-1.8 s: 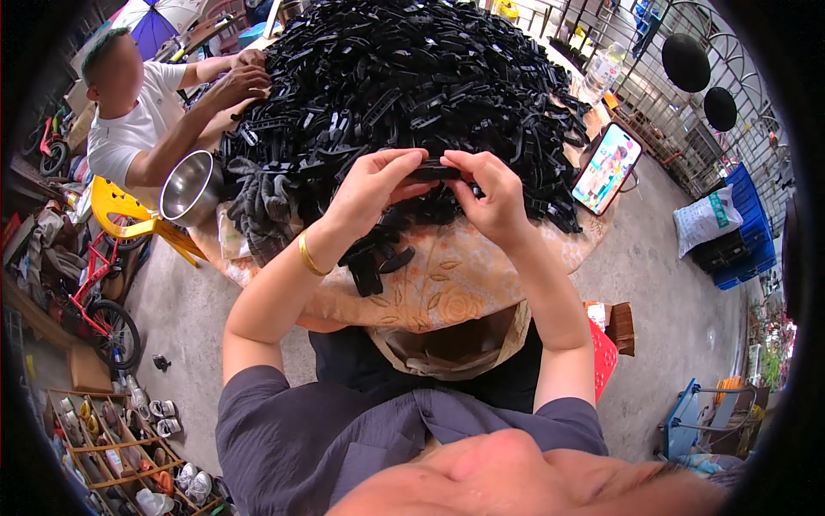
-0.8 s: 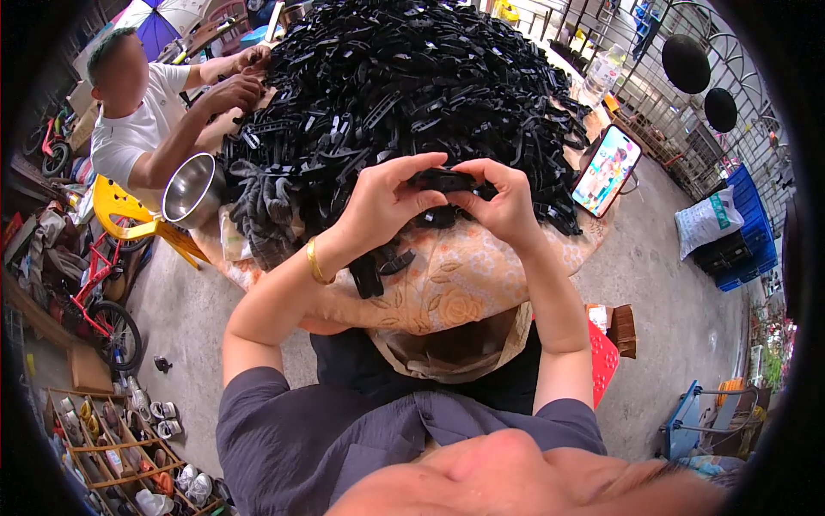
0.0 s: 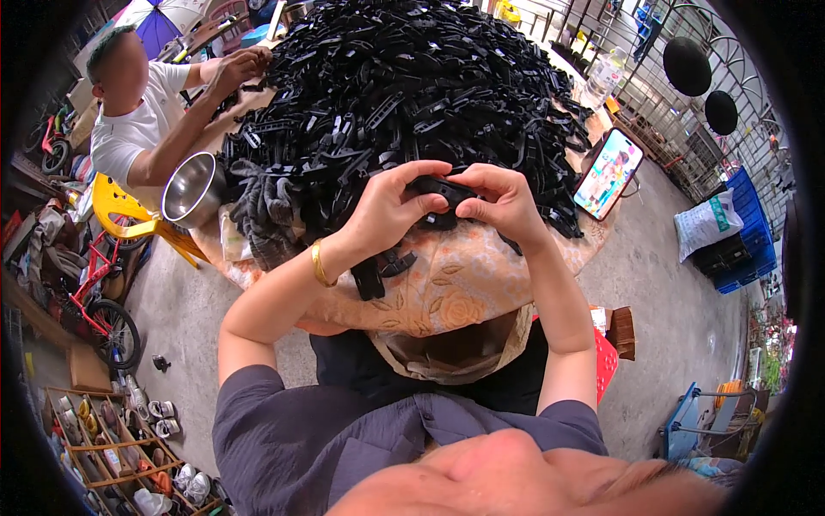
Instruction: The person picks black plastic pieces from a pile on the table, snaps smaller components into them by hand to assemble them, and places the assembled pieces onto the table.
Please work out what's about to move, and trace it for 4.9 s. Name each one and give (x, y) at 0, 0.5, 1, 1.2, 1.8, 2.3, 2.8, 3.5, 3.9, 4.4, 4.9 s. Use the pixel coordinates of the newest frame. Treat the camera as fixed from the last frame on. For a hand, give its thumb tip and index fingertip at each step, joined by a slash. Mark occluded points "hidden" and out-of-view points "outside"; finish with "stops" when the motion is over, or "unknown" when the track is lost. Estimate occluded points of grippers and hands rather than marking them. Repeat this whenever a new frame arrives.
black plastic clip: (443, 191) (469, 274) (461, 274) stops
black plastic clip: hidden hidden (439, 148) (417, 148) (424, 155) (439, 171) (438, 176) (450, 190) (469, 267) stops
left hand: (440, 201)/(447, 167) (463, 286)/(484, 265) (433, 173)/(432, 133) (414, 157)/(415, 138) (409, 159)/(418, 145) (426, 177)/(434, 161) (432, 184)/(431, 157) (434, 203)/(443, 176) (452, 285)/(479, 257) (433, 260)/(460, 211) (395, 287)/(418, 226)
right hand: (457, 213)/(449, 182) (465, 177)/(461, 156) (449, 166)/(454, 151) (440, 184)/(444, 164) (453, 184)/(447, 163) (449, 187)/(449, 168) (447, 193)/(450, 170) (450, 203)/(447, 177) (599, 165)/(637, 159) (616, 180)/(642, 174) (614, 182)/(631, 168)

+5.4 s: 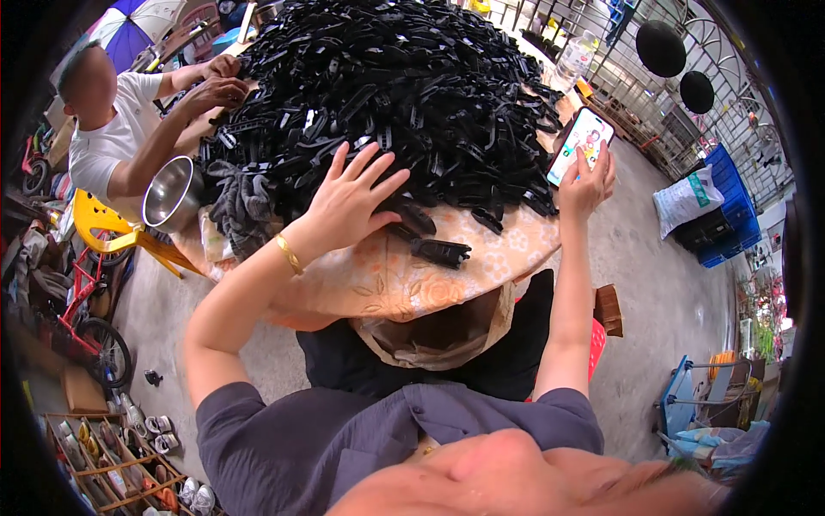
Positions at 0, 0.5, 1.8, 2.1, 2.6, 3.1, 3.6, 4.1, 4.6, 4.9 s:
black plastic clip: hidden hidden (383, 127) (394, 135) (393, 140) (402, 137) (400, 149) (413, 150) (445, 251) hidden
left hand: (392, 218)/(404, 171) (406, 186)/(406, 163) (379, 134)/(383, 119) (371, 140)/(377, 125) (393, 154)/(399, 130) (388, 144)/(399, 126) (406, 155)/(407, 135) (407, 158)/(412, 130) (435, 257)/(458, 236) (436, 360)/(462, 346)
right hand: (577, 162)/(577, 147) (488, 230)/(499, 196) (457, 118)/(451, 101) (420, 144)/(409, 125) (426, 139)/(412, 134) (415, 155)/(412, 151) (423, 144)/(422, 140) (420, 170)/(422, 143) (442, 179)/(445, 188) (431, 210)/(436, 191)

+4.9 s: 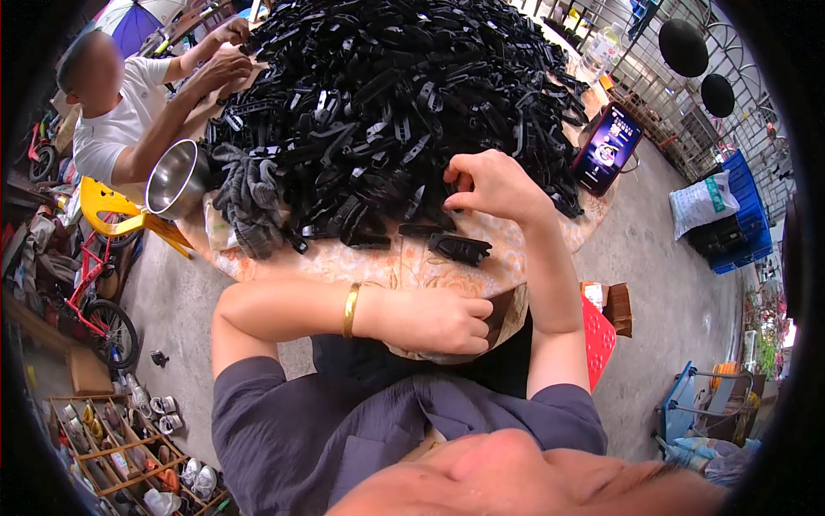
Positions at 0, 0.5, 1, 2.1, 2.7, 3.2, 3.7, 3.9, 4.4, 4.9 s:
black plastic clip: hidden hidden hidden (434, 144) (456, 301) hidden hidden hidden hidden hidden
black plastic clip: hidden hidden hidden hidden hidden (422, 144) (387, 128) (401, 129) (420, 165) (434, 155)
small black clip insert: hidden (471, 144) (433, 165) (449, 146) hidden hidden hidden hidden hidden hidden
small black clip insert: hidden hidden hidden hidden hidden hidden (430, 201) (437, 162) (432, 166) (439, 157)
left hand: (448, 359)/(476, 346) (365, 124)/(351, 118) (363, 141)/(355, 135) (428, 159)/(430, 127) (445, 311)/(467, 296) (431, 157)/(421, 135) (379, 105)/(400, 106) (397, 123)/(410, 114) (422, 149)/(433, 153) (430, 164)/(436, 146)
right hand: (450, 201)/(457, 180) (465, 155)/(457, 135) (429, 171)/(423, 162) (439, 161)/(447, 129) (438, 177)/(446, 167) (447, 163)/(440, 149) (421, 217)/(415, 195) (442, 172)/(446, 160) (436, 172)/(428, 145) (440, 171)/(436, 140)

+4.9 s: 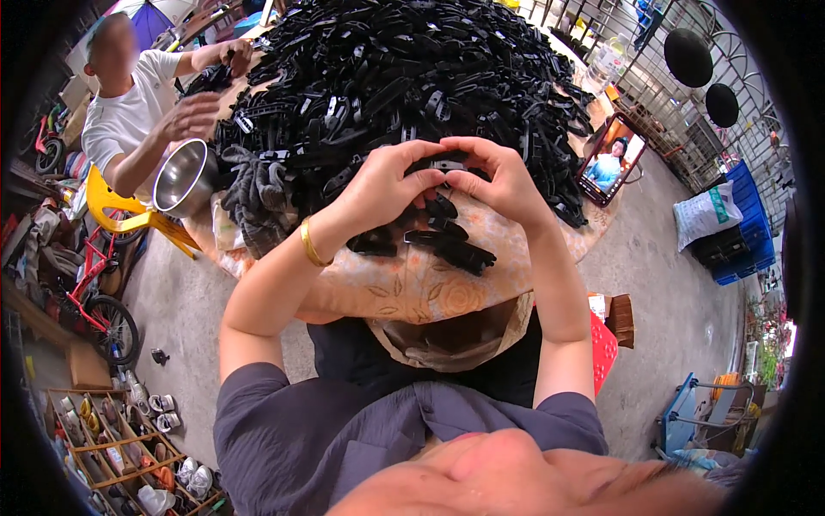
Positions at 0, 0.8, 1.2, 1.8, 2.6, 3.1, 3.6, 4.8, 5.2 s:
black plastic clip: (441, 163) (481, 283) (469, 278) (469, 278) (469, 278) (469, 278) (469, 278) (469, 278) hidden
black plastic clip: hidden hidden hidden (444, 154) (445, 163) (490, 285) (490, 285) (490, 285) hidden
black plastic clip: hidden hidden hidden hidden hidden hidden (373, 122) (455, 193) (474, 270)
left hand: (436, 171)/(443, 154) (467, 324)/(495, 304) (379, 155)/(367, 145) (432, 167)/(442, 147) (443, 174)/(449, 149) (454, 214)/(445, 203) (379, 120)/(372, 118) (450, 210)/(450, 188) (456, 179)/(449, 166)
right hand: (446, 179)/(443, 148) (445, 210)/(447, 193) (452, 201)/(453, 188) (450, 158)/(462, 140) (462, 173)/(456, 155) (459, 212)/(449, 190) (448, 171)/(442, 154) (468, 157)/(461, 158) (438, 213)/(437, 196)

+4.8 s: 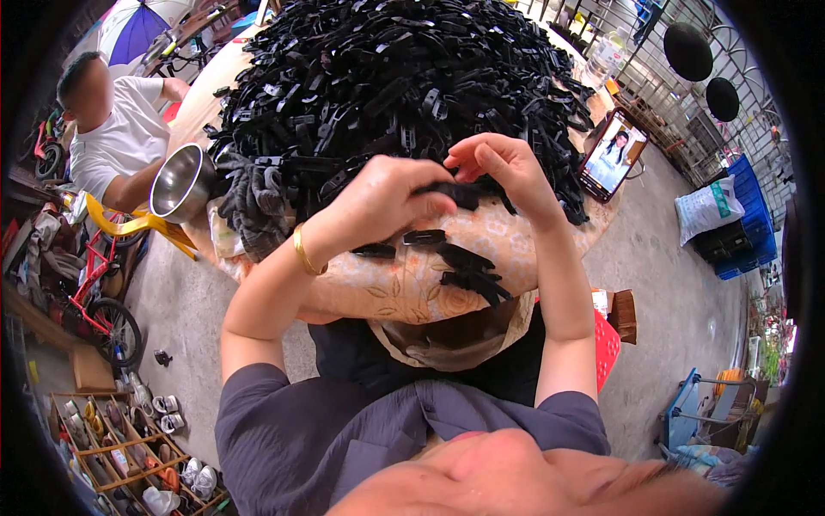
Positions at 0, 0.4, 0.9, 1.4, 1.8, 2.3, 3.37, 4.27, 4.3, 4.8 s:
black plastic clip: (451, 193) (471, 271) (471, 271) (471, 271) (471, 271) (471, 271) hidden hidden hidden hidden
black plastic clip: hidden hidden hidden (434, 150) (437, 157) (450, 177) (476, 281) stops
black plastic clip: hidden hidden hidden hidden hidden hidden (456, 121) (433, 147) (433, 147) (441, 158)
left hand: (446, 210)/(446, 188) (452, 178)/(445, 166) (397, 144)/(392, 123) (433, 163)/(433, 149) (432, 164)/(438, 138) (445, 190)/(452, 160) (430, 132)/(434, 131) (442, 156)/(441, 134) (441, 155)/(440, 134) (442, 165)/(443, 145)
right hand: (463, 156)/(456, 157) (435, 213)/(433, 196) (447, 174)/(445, 150) (442, 164)/(450, 148) (442, 166)/(446, 136) (463, 153)/(449, 147) (475, 133)/(478, 113) (451, 167)/(453, 143) (450, 168)/(452, 142) (456, 168)/(456, 158)

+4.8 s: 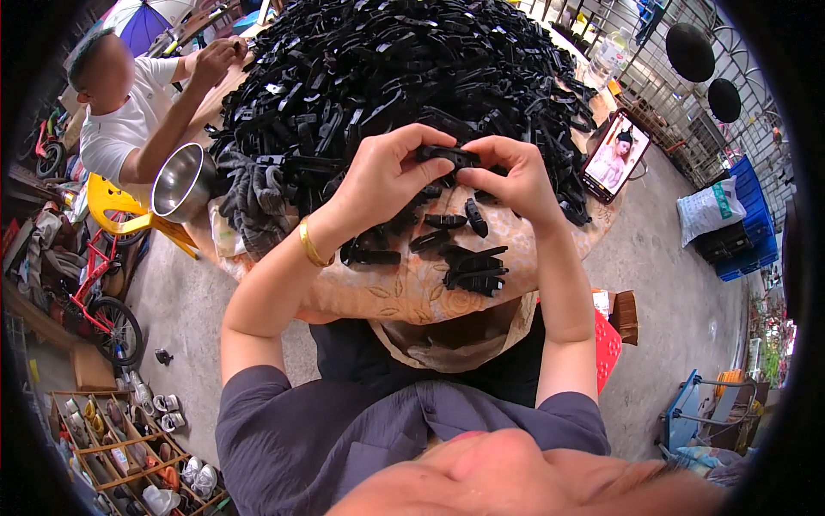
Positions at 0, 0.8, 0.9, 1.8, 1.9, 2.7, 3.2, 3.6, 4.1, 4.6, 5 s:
black plastic clip: (446, 157) (484, 262) (484, 262) (484, 262) (484, 262) (484, 262) hidden hidden hidden hidden hidden
black plastic clip: hidden (394, 108) (413, 115) (449, 145) (457, 152) (473, 208) (490, 244) stops
black plastic clip: hidden hidden hidden hidden hidden hidden hidden (386, 113) (444, 155) (449, 139) (447, 152)
small black clip insert: hidden (454, 162) (453, 148) (461, 147) hidden hidden hidden hidden hidden hidden hidden
small black clip insert: hidden hidden hidden hidden hidden hidden (445, 193) (445, 158) (452, 156) hidden hidden
left hand: (446, 164)/(448, 144) (385, 115)/(382, 105) (393, 114)/(398, 104) (435, 143)/(442, 138) (433, 139)/(440, 135) (466, 225)/(478, 197) (444, 161)/(428, 157) (384, 117)/(374, 113) (423, 140)/(442, 144) (435, 146)/(446, 136) (441, 165)/(440, 141)
right hand: (461, 167)/(460, 157) (468, 156)/(453, 147) (477, 145)/(462, 136) (464, 156)/(461, 130) (464, 158)/(457, 133) (459, 168)/(453, 170) (450, 206)/(457, 190) (449, 175)/(451, 162) (460, 162)/(450, 135) (464, 145)/(466, 140) (452, 158)/(457, 129)

